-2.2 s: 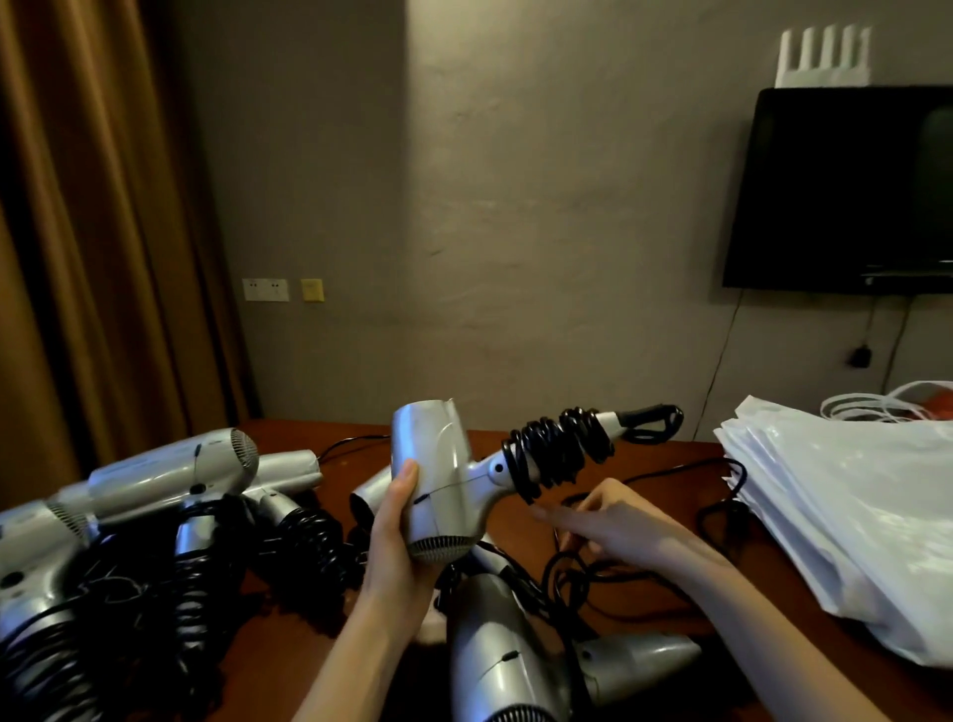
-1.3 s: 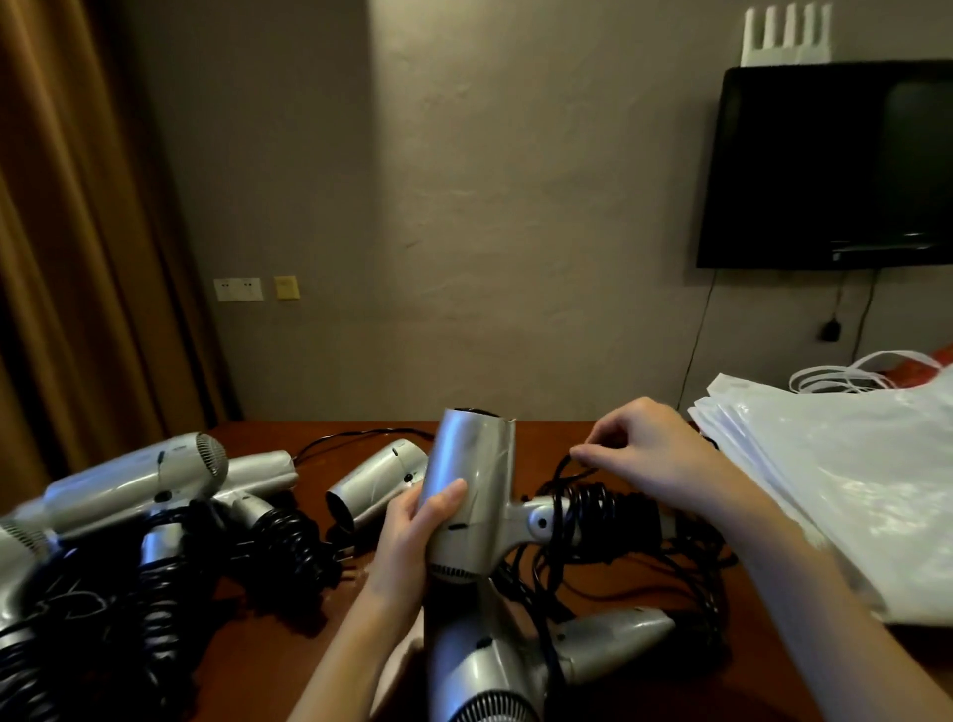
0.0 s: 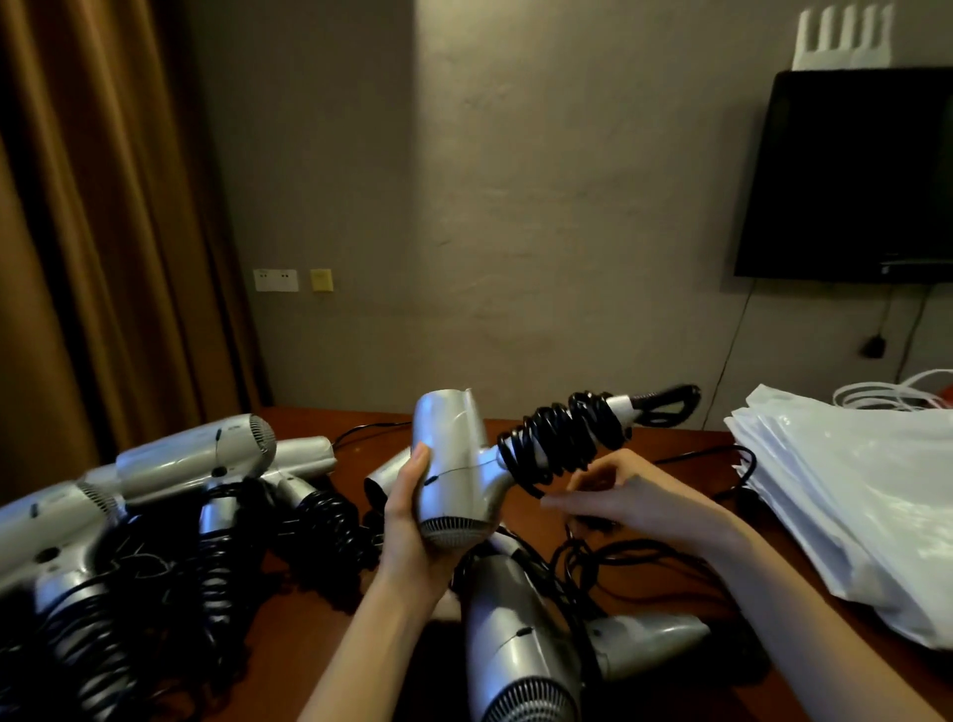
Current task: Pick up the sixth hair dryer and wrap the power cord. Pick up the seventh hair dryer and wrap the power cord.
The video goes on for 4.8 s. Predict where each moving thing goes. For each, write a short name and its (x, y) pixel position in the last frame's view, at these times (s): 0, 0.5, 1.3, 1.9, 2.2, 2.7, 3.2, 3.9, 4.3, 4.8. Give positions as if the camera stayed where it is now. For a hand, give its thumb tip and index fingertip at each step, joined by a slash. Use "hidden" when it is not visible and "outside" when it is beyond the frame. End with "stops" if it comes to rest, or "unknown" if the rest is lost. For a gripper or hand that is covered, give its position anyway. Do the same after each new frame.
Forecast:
silver hair dryer with black cord: (488, 467) (513, 509) (382, 439) (123, 498) (159, 515) (150, 526) stops
silver hair dryer with black cord: (548, 640) (548, 640) (548, 640) (548, 640) (548, 640) (548, 640) (485, 577) (407, 489) (460, 516) (532, 566)
left hand: (432, 452)/(485, 465) (491, 481)/(515, 486) (343, 464)/(369, 470) (85, 531)/(69, 544) (130, 553)/(66, 540) (440, 572)/(412, 578) (489, 570)/(459, 536) (388, 494)/(386, 456) (475, 503)/(385, 447) (635, 416)/(637, 405)
right hand: (543, 506)/(560, 530) (601, 519)/(565, 513) (388, 462)/(408, 461) (71, 535)/(140, 518) (191, 527)/(226, 526) (553, 637)/(534, 599) (632, 621)/(586, 562) (621, 503)/(598, 504) (642, 399)/(624, 445) (579, 292)/(596, 327)

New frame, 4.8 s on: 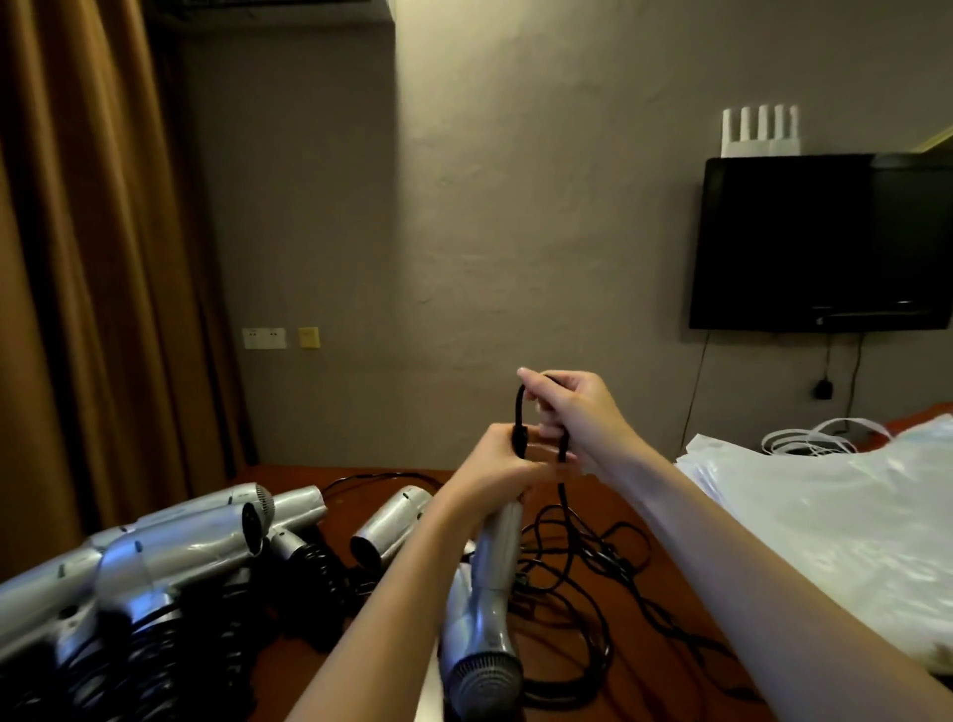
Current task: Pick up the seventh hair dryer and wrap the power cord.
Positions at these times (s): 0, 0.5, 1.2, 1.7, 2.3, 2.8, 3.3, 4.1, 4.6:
silver hair dryer with black cord: (484, 603) (474, 591) (457, 641) (452, 599) (401, 572) (431, 559) (444, 638) (358, 574) (447, 634)
left hand: (567, 473)/(567, 464) (542, 406)/(551, 436) (566, 492)/(570, 483) (520, 423)/(521, 441) (444, 371)/(452, 390) (452, 354)/(461, 377) (541, 451)/(518, 454) (419, 380)/(417, 388) (520, 467)/(498, 452)
right hand: (518, 374)/(530, 403) (507, 551)/(501, 562) (567, 389)/(566, 434) (510, 539)/(506, 540) (561, 515)/(557, 525) (502, 578)/(491, 569) (530, 360)/(519, 377) (521, 600)/(532, 631) (538, 361)/(533, 368)

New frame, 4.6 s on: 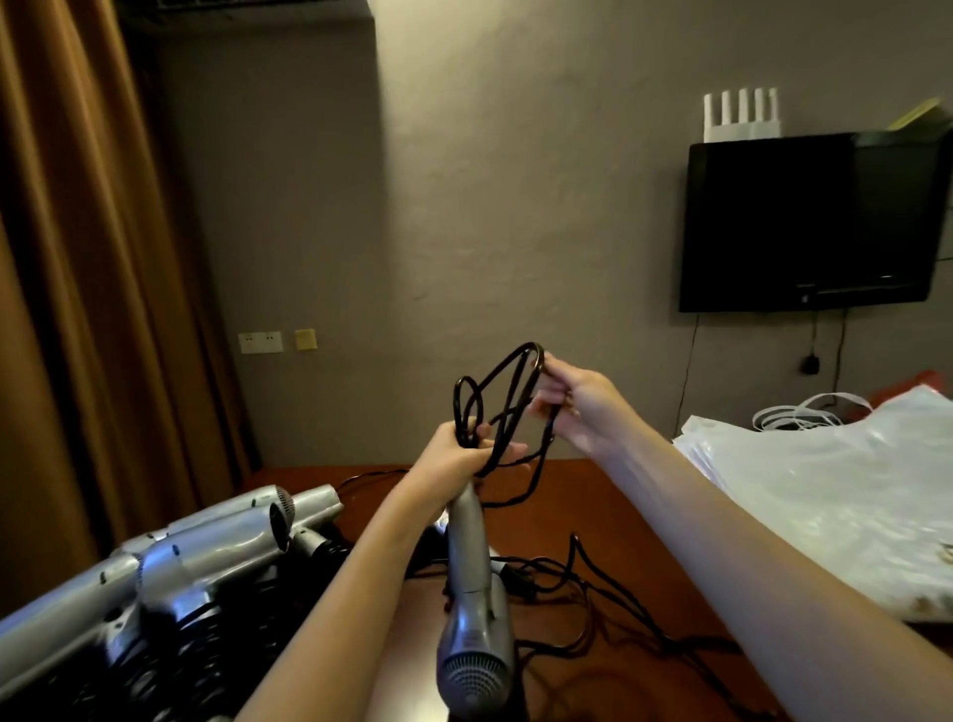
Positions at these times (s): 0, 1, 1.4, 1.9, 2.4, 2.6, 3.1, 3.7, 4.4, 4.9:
silver hair dryer with black cord: (474, 610) (402, 586) (363, 571) (464, 588) (434, 554) (396, 577) (466, 569) (449, 598) (478, 528) (460, 524)
left hand: (530, 455)/(508, 443) (442, 408)/(442, 416) (432, 405)/(433, 410) (495, 429)/(489, 431) (484, 407)/(470, 407) (495, 437)/(490, 432) (545, 480)/(544, 453) (534, 527)/(521, 480) (454, 504)/(472, 517) (435, 490)/(466, 510)
right hand: (541, 356)/(538, 362) (396, 544)/(407, 559) (489, 389)/(481, 403) (525, 457)/(515, 454) (497, 543)/(502, 552) (547, 446)/(546, 458) (563, 428)/(558, 419) (540, 514)/(550, 498) (559, 464)/(559, 461) (602, 436)/(584, 445)

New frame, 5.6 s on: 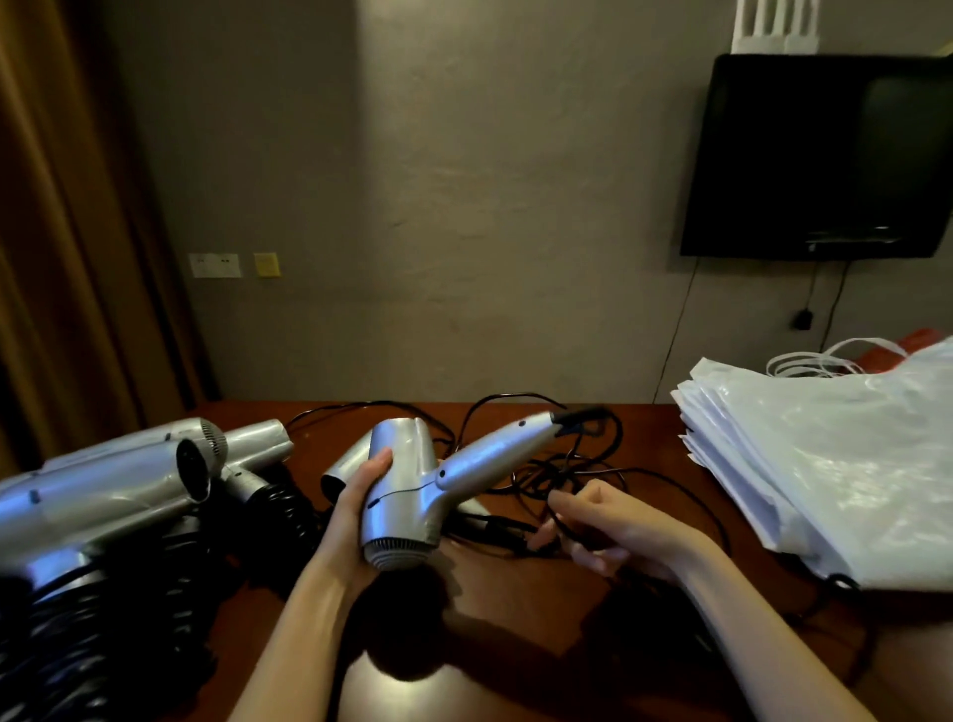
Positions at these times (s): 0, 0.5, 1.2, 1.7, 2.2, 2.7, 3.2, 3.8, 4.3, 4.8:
silver hair dryer with black cord: (429, 491) (465, 554) (437, 500) (444, 537) (443, 520) (421, 506) (416, 492) (430, 479) (456, 494) (469, 540)
left hand: (396, 455)/(440, 479) (456, 501)/(453, 470) (412, 460)/(421, 463) (437, 498)/(455, 508) (431, 480)/(415, 450) (399, 473)/(396, 454) (381, 466)/(383, 440) (388, 445)/(414, 454) (423, 452)/(454, 476) (463, 489)/(463, 481)
right hand: (539, 493)/(530, 553) (597, 496)/(578, 500) (552, 506)/(558, 527) (585, 548)/(608, 545) (597, 504)/(565, 509) (593, 559)/(565, 553) (594, 523)/(571, 513) (591, 473)/(573, 467) (553, 503)/(559, 527) (579, 507)/(577, 506)

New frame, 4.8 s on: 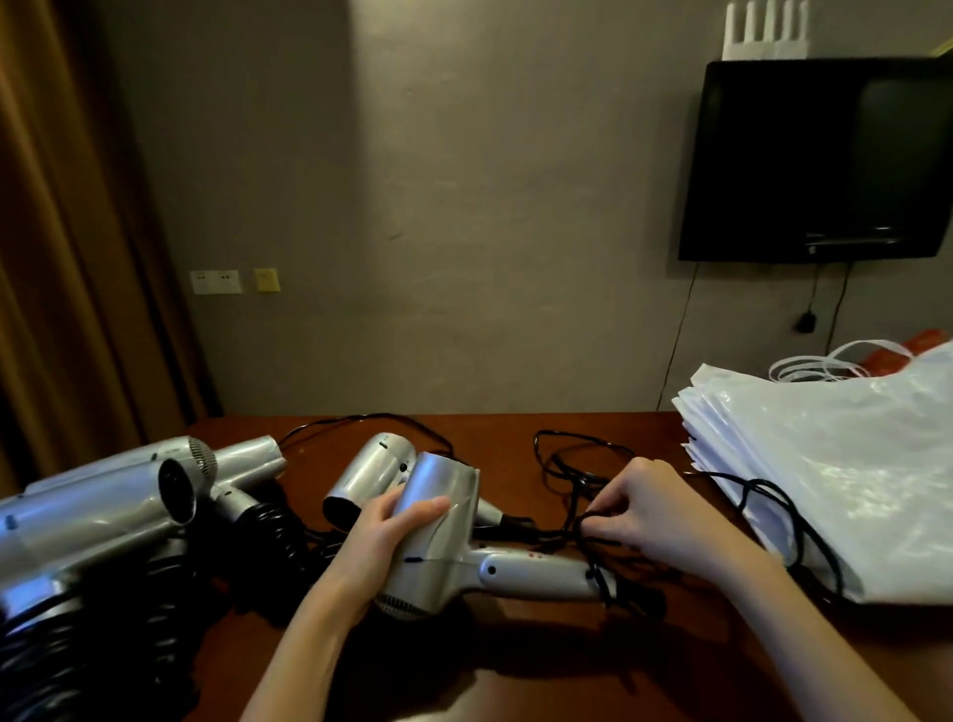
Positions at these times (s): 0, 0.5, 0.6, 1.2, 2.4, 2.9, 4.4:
silver hair dryer with black cord: (462, 558) (423, 498) (417, 490) (446, 547) (418, 500) (431, 513) (405, 492)
left hand: (452, 506)/(456, 496) (388, 457)/(410, 467) (371, 456)/(417, 469) (431, 495)/(453, 508) (376, 466)/(398, 468) (397, 475)/(435, 492) (364, 458)/(381, 462)
right hand: (575, 521)/(573, 520) (547, 500)/(512, 492) (550, 507)/(517, 507) (578, 565)/(604, 578) (556, 482)/(536, 456) (540, 516)/(580, 557) (535, 504)/(515, 447)

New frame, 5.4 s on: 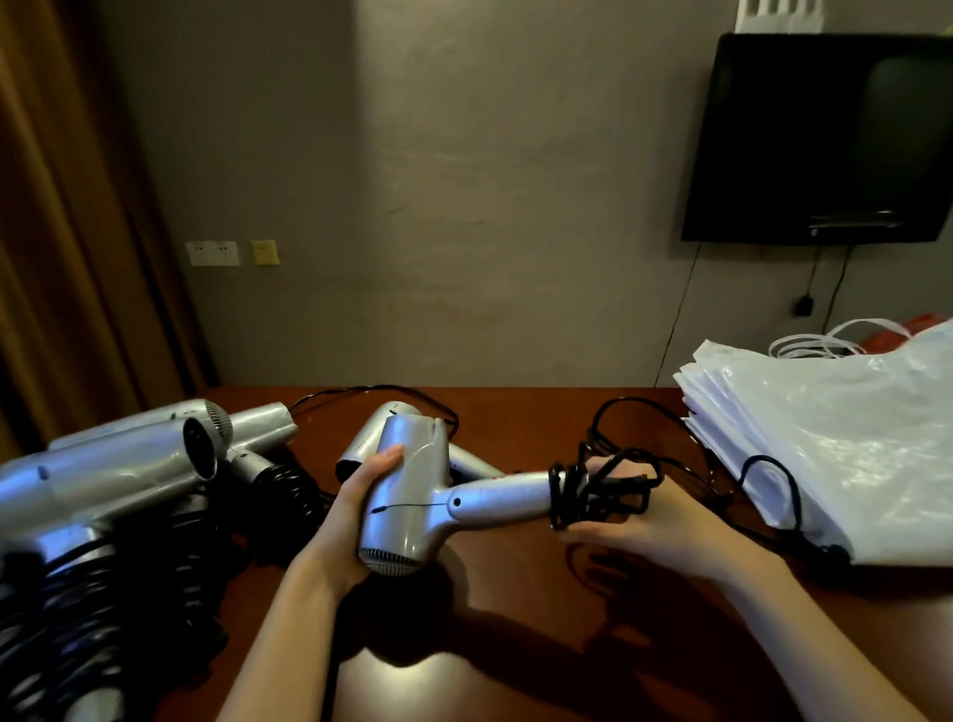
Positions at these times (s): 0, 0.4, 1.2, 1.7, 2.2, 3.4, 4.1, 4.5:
silver hair dryer with black cord: (435, 503) (452, 523) (448, 529) (444, 487) (416, 462) (439, 468) stops
left hand: (411, 452)/(445, 486) (439, 473)/(451, 493) (442, 477)/(446, 489) (429, 455)/(422, 432) (387, 436)/(382, 422) (418, 443)/(413, 432) (423, 448)/(415, 432) (411, 428)/(413, 426)
right hand: (561, 534)/(569, 506) (569, 517)/(559, 410) (595, 520)/(615, 485) (569, 474)/(582, 474) (547, 486)/(540, 457) (555, 494)/(585, 468) (558, 496)/(578, 491) (577, 501)/(629, 452)

